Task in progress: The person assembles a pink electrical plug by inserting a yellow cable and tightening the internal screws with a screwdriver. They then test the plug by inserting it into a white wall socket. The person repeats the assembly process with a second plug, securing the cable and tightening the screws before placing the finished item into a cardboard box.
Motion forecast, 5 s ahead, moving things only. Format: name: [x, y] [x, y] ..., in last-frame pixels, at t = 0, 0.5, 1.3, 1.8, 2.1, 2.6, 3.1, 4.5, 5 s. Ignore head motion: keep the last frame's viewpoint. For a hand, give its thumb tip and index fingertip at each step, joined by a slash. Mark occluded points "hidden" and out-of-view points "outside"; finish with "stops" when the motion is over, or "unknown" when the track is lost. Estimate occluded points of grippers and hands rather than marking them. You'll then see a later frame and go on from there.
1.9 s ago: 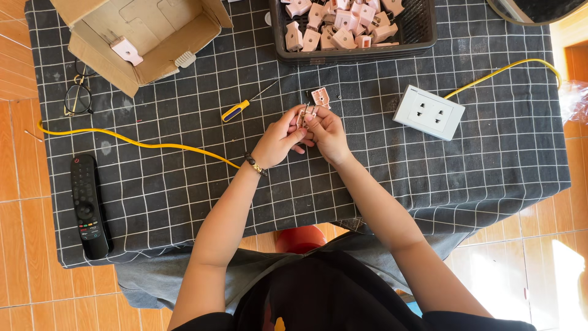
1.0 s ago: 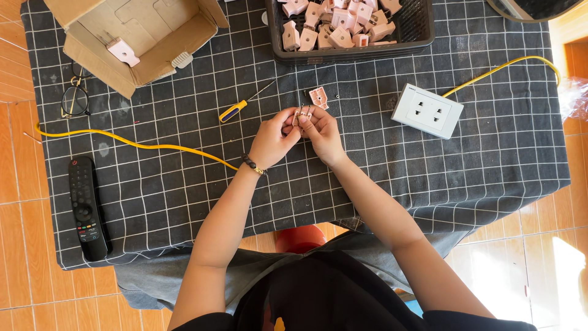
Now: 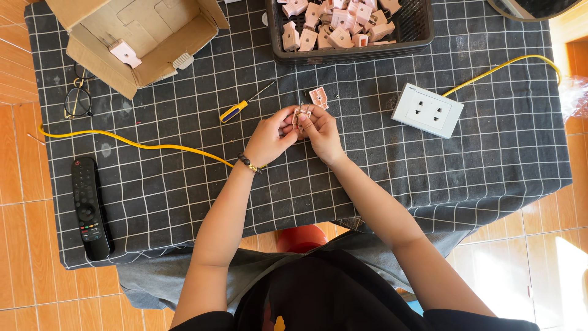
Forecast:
pink plug cover: [318, 97] [312, 100] [302, 105] [292, 120] [293, 115] [293, 116] [292, 116] [294, 118] [291, 121]
yellow plug cable: [152, 147] [160, 148] [170, 145] stops
left hand: [300, 129]/[302, 105] [334, 99]/[337, 81] [304, 116]/[308, 106] [294, 133]/[299, 120] [292, 129]/[302, 121] [294, 129]/[301, 120] [290, 131]/[299, 120] [283, 89]/[298, 101] [313, 90]/[312, 86]
right hand: [296, 109]/[290, 105] [288, 121]/[289, 100] [291, 113]/[284, 105] [294, 110]/[287, 104] [293, 111]/[286, 105] [290, 116]/[283, 108] [296, 121]/[285, 105] [285, 127]/[283, 115] [280, 133]/[283, 122]

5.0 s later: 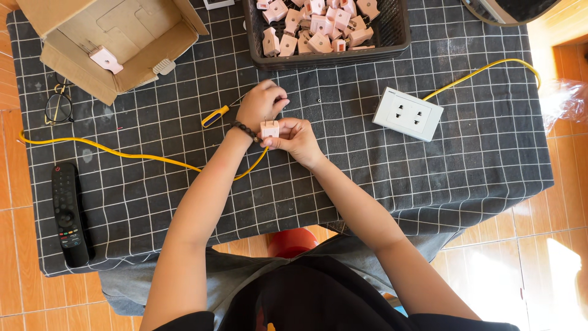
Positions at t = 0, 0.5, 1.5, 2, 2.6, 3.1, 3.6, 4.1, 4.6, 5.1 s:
pink plug body with prongs: [270, 130] [275, 121] [261, 123] [263, 125] [272, 130] [269, 126] [287, 111] [298, 104] stops
pink plug cover: [270, 129] [275, 120] [261, 122] [263, 124] [270, 129] [269, 125] [287, 110] [298, 103] [295, 104] [294, 106]
yellow plug cable: [147, 156] [145, 154] [135, 157] [133, 158] [140, 159] [138, 160] [145, 149] [149, 142] stops
yellow-handled screwdriver: [224, 109] [224, 109] [224, 109] [224, 109] [224, 109] [224, 109] [227, 106] [256, 132] stops
small dark screw: [286, 99] [266, 122] hidden hidden hidden hidden hidden [296, 108] [291, 109] [288, 111]
left hand: [292, 97]/[292, 94] [263, 125]/[263, 117] [265, 119]/[265, 109] [268, 122]/[267, 110] [276, 125]/[278, 113] [264, 119]/[269, 110] [210, 109]/[211, 102] [253, 134]/[248, 130] [253, 133]/[249, 130] [250, 131]/[243, 120]
right hand: [259, 141]/[262, 130] [263, 126]/[267, 120] [301, 104]/[301, 101] [315, 98]/[318, 99] [276, 121]/[273, 126] [262, 132]/[262, 122] [280, 115]/[282, 112] [290, 109]/[295, 106] [288, 112]/[295, 108] [289, 115]/[299, 110]

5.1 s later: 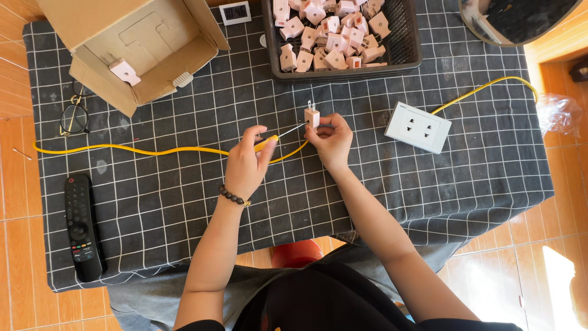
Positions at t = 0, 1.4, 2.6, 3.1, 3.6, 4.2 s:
yellow-handled screwdriver: [274, 138] [272, 138] [274, 138] [271, 138] [260, 130] [216, 117]
left hand: [272, 141]/[265, 131] [264, 135]/[255, 117] [275, 139]/[279, 125] [263, 133]/[265, 111] [252, 132]/[261, 122] [285, 153]/[285, 150]
right hand: [306, 126]/[316, 121] [305, 128]/[313, 122] [302, 126]/[310, 121] [300, 128]/[309, 122] [299, 128]/[306, 120] [320, 119]/[314, 100]

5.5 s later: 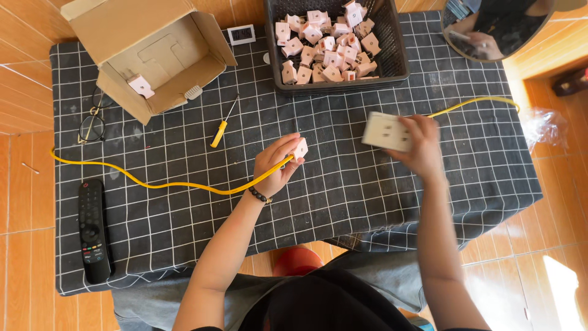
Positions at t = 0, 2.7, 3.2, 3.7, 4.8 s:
yellow plug cable: [175, 184] [172, 171] stops
white socket box with yellow lead: [391, 132] [306, 140] stops
left hand: [302, 158]/[300, 143] [298, 163]/[287, 120] stops
right hand: [387, 151]/[398, 117] [461, 307]/[435, 305] unknown

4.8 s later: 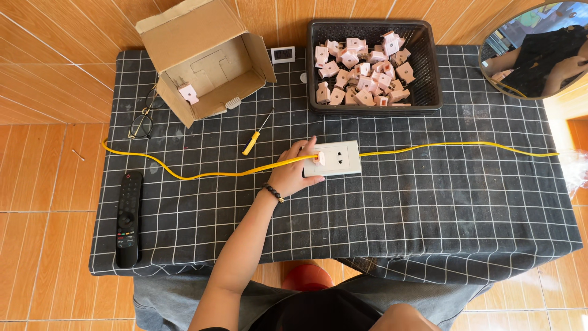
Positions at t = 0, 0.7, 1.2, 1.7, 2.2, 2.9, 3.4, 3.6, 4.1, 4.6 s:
pink plug body with prongs: [319, 158] [319, 158] [319, 158] [319, 158] [319, 158] [319, 158] [319, 158] [319, 157] [343, 155] [340, 156]
yellow plug cable: [206, 174] [206, 174] [206, 174] [206, 174] [206, 174] [206, 174] [206, 174] [208, 171] [226, 155] [219, 164]
left hand: [321, 178]/[315, 135] [323, 179]/[316, 133] [322, 178]/[314, 133] [321, 178]/[312, 134] [322, 178]/[315, 135] [321, 179]/[316, 137] [324, 177]/[319, 138] [324, 163]/[324, 143] [352, 157]/[349, 146] [329, 175]/[325, 139]
right hand: outside [342, 169]/[356, 124] [330, 176]/[342, 132] [331, 176]/[337, 137] [330, 176]/[336, 137] [331, 176]/[338, 135] [331, 182]/[337, 136] stops

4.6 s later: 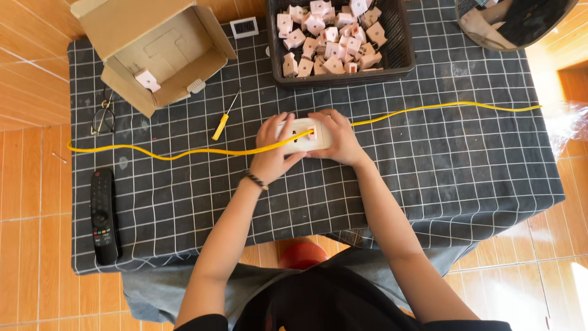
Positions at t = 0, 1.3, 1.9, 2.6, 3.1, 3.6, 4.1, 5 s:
left hand: [304, 151]/[294, 113] [297, 153]/[287, 111] [295, 152]/[282, 106] [295, 151]/[279, 105] [295, 150]/[278, 105] [296, 151]/[278, 104] [297, 152]/[283, 108] [297, 152]/[287, 110]
right hand: [305, 158]/[307, 113] [305, 157]/[307, 109] [305, 155]/[311, 102] [305, 155]/[315, 97] [304, 155]/[316, 97] [304, 155]/[315, 95] [304, 155]/[310, 104] [305, 155]/[310, 105]

